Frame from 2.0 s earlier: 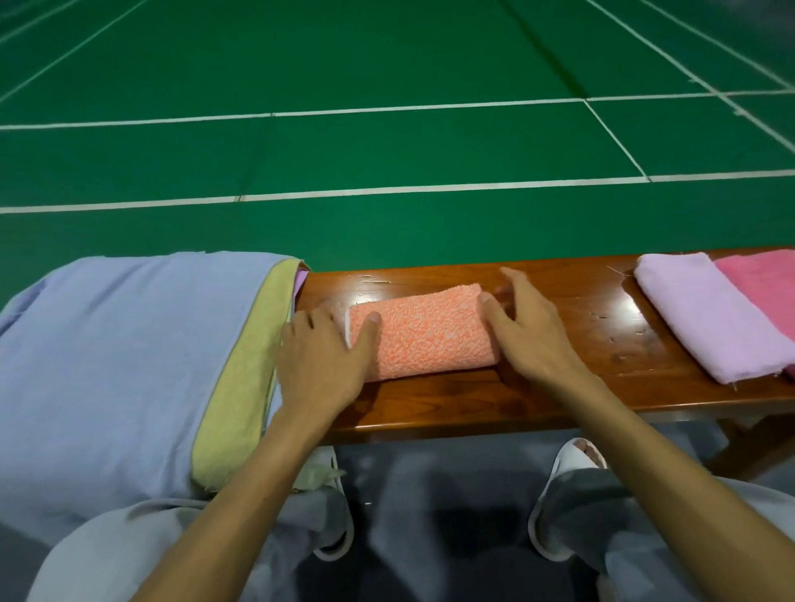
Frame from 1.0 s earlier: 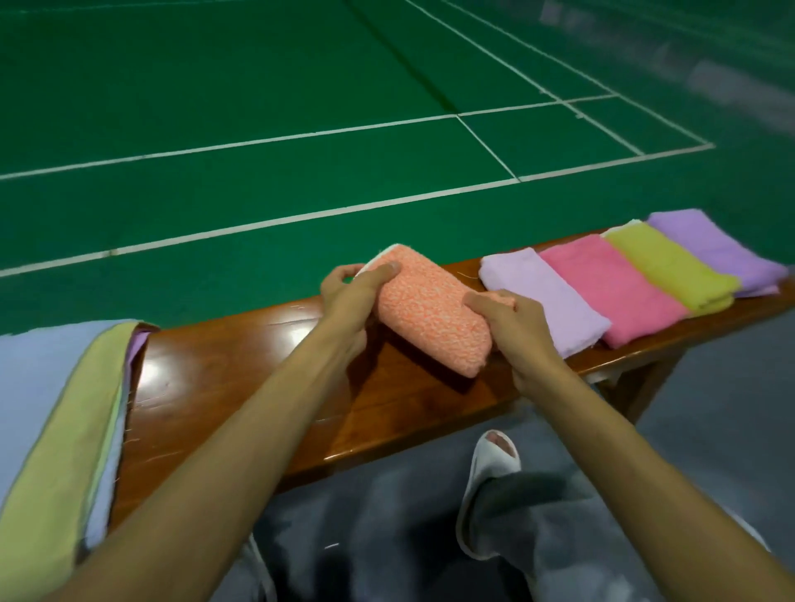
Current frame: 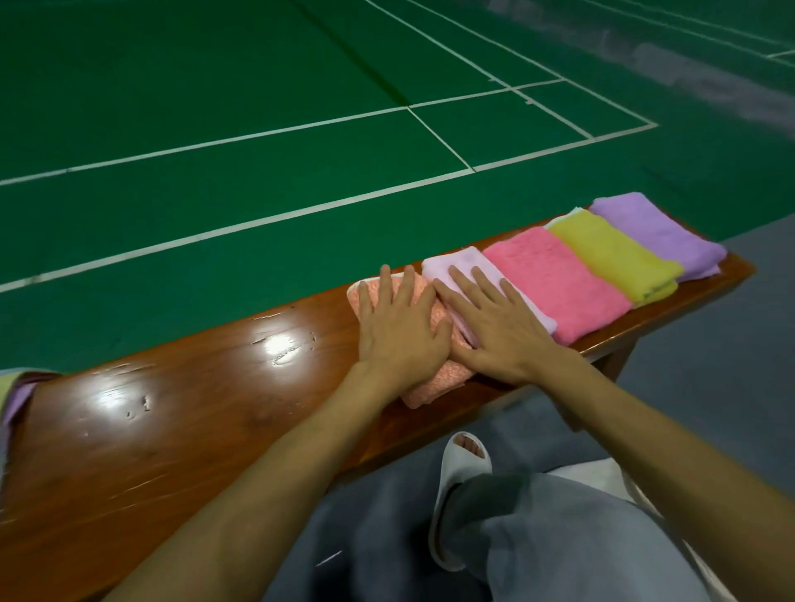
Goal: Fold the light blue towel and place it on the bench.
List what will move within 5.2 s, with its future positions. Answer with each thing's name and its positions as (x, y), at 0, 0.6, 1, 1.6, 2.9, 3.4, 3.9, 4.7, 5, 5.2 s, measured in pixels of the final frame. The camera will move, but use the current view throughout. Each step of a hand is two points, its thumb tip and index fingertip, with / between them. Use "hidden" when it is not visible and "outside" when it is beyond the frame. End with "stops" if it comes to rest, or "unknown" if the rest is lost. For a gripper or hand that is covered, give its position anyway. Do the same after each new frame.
light blue towel: outside outside outside outside (209, 447) (207, 447) (213, 444) (185, 463) stops
left hand: (444, 315)/(435, 277) (415, 306)/(409, 265) (62, 442)/(70, 373) outside (112, 433)/(82, 435) (130, 453)/(101, 396) (59, 465)/(1, 453) outside outside outside
right hand: (444, 337)/(439, 280) (425, 323)/(428, 264) (155, 409)/(175, 350) outside (302, 348)/(330, 329) (248, 411)/(254, 351) (315, 355)/(335, 330) (320, 348)/(295, 324) (328, 335)/(303, 318) (329, 327)/(312, 331)

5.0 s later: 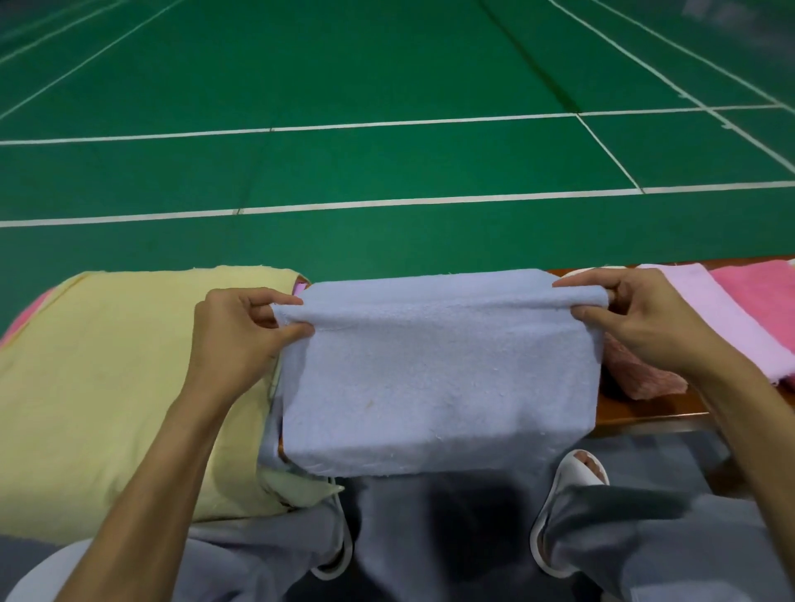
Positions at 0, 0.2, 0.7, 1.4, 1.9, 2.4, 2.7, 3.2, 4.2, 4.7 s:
light blue towel: (437, 372) (437, 369) (445, 353) (436, 339) (438, 368) (433, 366) (433, 366) (433, 366) (444, 367) (442, 373)
left hand: (311, 329)/(303, 307) (316, 322)/(300, 314) (316, 273)/(299, 274) (320, 413)/(301, 403) (294, 489)/(293, 467) (411, 337)/(403, 300) (382, 347)/(362, 302) (363, 335)/(339, 302) (319, 324)/(326, 303) (305, 304)/(315, 308)
right hand: (574, 308)/(556, 287) (579, 301)/(562, 300) (573, 236)/(563, 244) (576, 358)/(574, 373) (583, 417)/(581, 434) (438, 339)/(440, 296) (473, 343)/(474, 300) (519, 323)/(533, 291) (553, 295)/(548, 273) (575, 289)/(563, 271)

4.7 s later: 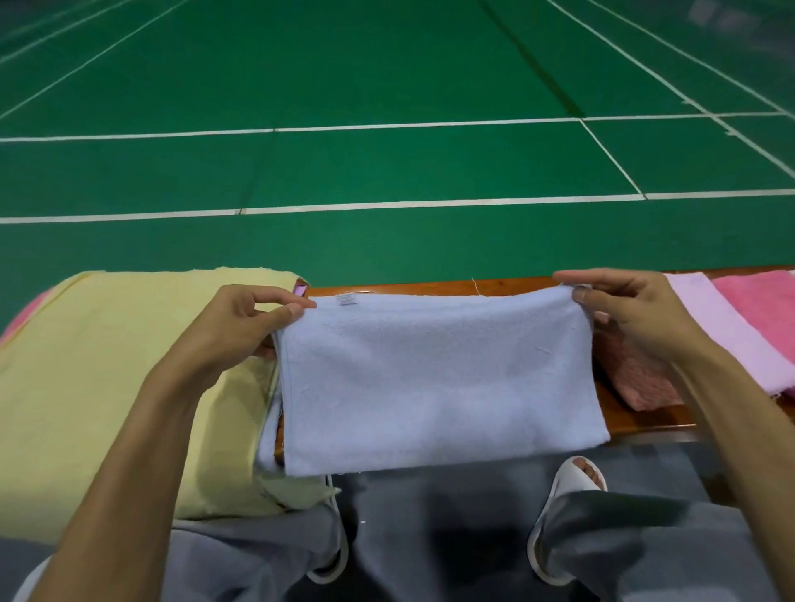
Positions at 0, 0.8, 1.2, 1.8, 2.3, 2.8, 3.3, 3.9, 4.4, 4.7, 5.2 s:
light blue towel: (437, 379) (443, 342) (435, 308) (438, 359) (438, 359) (434, 358) (472, 351) (421, 358) (406, 360) stops
left hand: (302, 307)/(311, 311) (304, 290)/(288, 293) (289, 314)/(294, 303) (402, 333)/(391, 302) (399, 353)/(391, 311) (457, 360)/(454, 315) (508, 339)/(506, 309) (406, 333)/(416, 317) (361, 345)/(351, 315) (403, 334)/(387, 289) (395, 359)/(378, 310)
right hand: (573, 296)/(560, 278) (590, 278)/(580, 272) (589, 314)/(579, 296) (462, 342)/(467, 295) (502, 339)/(515, 298) (517, 323)/(546, 317) (574, 294)/(563, 288) (437, 302)/(421, 287) (454, 315)/(443, 306) (413, 333)/(410, 287) (443, 341)/(447, 296)

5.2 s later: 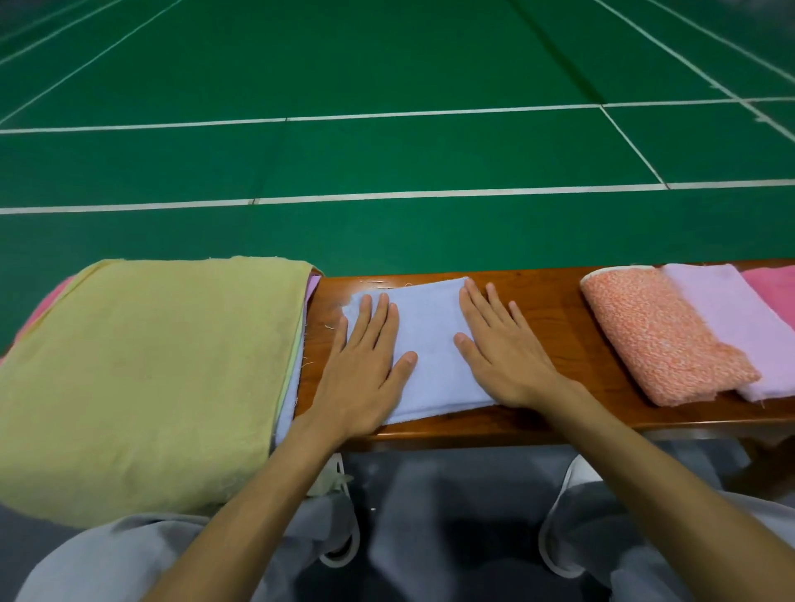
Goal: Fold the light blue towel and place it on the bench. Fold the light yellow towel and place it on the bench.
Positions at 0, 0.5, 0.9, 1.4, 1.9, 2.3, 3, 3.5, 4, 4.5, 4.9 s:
light blue towel: (429, 351) (437, 370) (448, 351) (450, 349) (464, 353) (519, 321) outside outside outside outside hidden
left hand: (411, 349)/(393, 301) (391, 418)/(408, 383) (408, 327)/(401, 340) (400, 319)/(385, 336) (443, 338)/(397, 346) (463, 304)/(453, 304) (741, 219)/(756, 185) outside outside (763, 279)/(745, 241) (367, 296)/(361, 262)
right hand: (458, 332)/(463, 287) (501, 437)/(473, 379) (497, 357)/(496, 350) (486, 318)/(514, 347) (494, 324)/(526, 339) (562, 301)/(571, 296) outside outside outside outside (440, 298)/(450, 245)

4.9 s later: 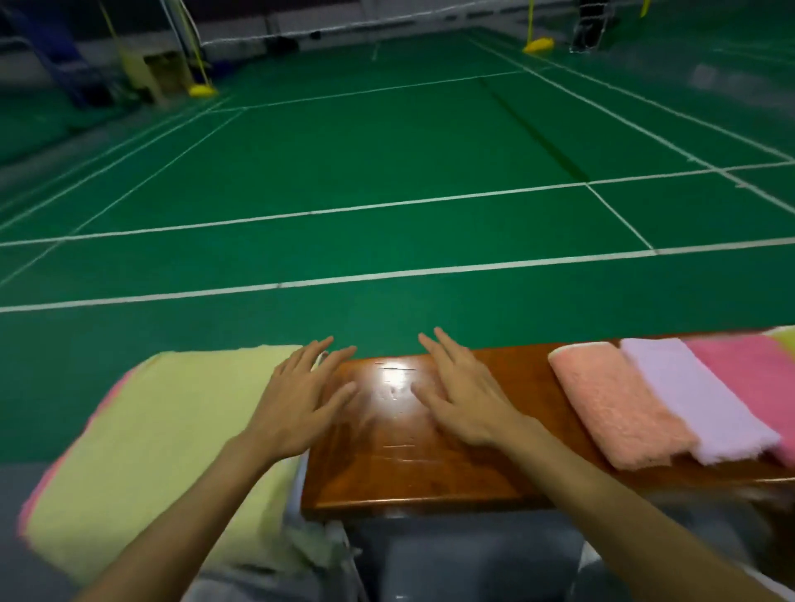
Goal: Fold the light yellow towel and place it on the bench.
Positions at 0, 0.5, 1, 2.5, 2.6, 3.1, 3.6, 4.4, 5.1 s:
light yellow striped towel: (168, 453) (187, 470) (203, 465) (432, 437) stops
left hand: (353, 381)/(352, 351) (121, 437)/(113, 429) (134, 418)/(133, 415) (401, 424)/(385, 380) (398, 423)/(386, 381) (361, 415)/(342, 432) (345, 413)/(342, 378) (325, 406)/(320, 386) (318, 387)/(320, 387)
right hand: (412, 381)/(423, 334) (286, 412)/(304, 409) (318, 387)/(314, 397) (471, 408)/(481, 367) (479, 407)/(492, 372) (486, 396)/(520, 411) (510, 402)/(511, 370) (545, 393)/(542, 371) (531, 390)/(556, 392)

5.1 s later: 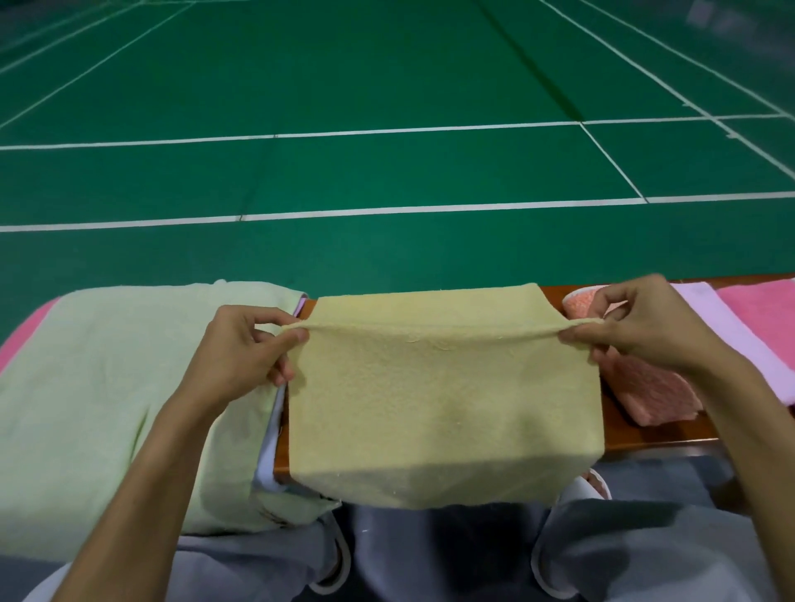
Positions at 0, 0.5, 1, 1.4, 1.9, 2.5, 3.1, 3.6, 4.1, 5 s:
light yellow striped towel: (443, 395) (426, 241) (430, 381) (428, 390) (428, 390) (435, 389) (431, 388) (432, 389) (442, 378) (437, 381)
left hand: (301, 328)/(303, 329) (251, 225)/(246, 212) (291, 464)/(289, 468) (353, 372)/(336, 391) (383, 364)/(369, 318) (334, 352)/(297, 332) (326, 344)/(309, 344) (312, 353)/(314, 330) (304, 341)/(293, 321) (352, 382)/(328, 364)
right hand: (561, 337)/(590, 339) (619, 200)/(653, 196) (595, 463)/(601, 455) (515, 375)/(534, 381) (468, 363)/(471, 316) (529, 338)/(556, 320) (520, 347)/(534, 323) (545, 341)/(538, 311) (603, 335)/(590, 308) (538, 393)/(523, 343)

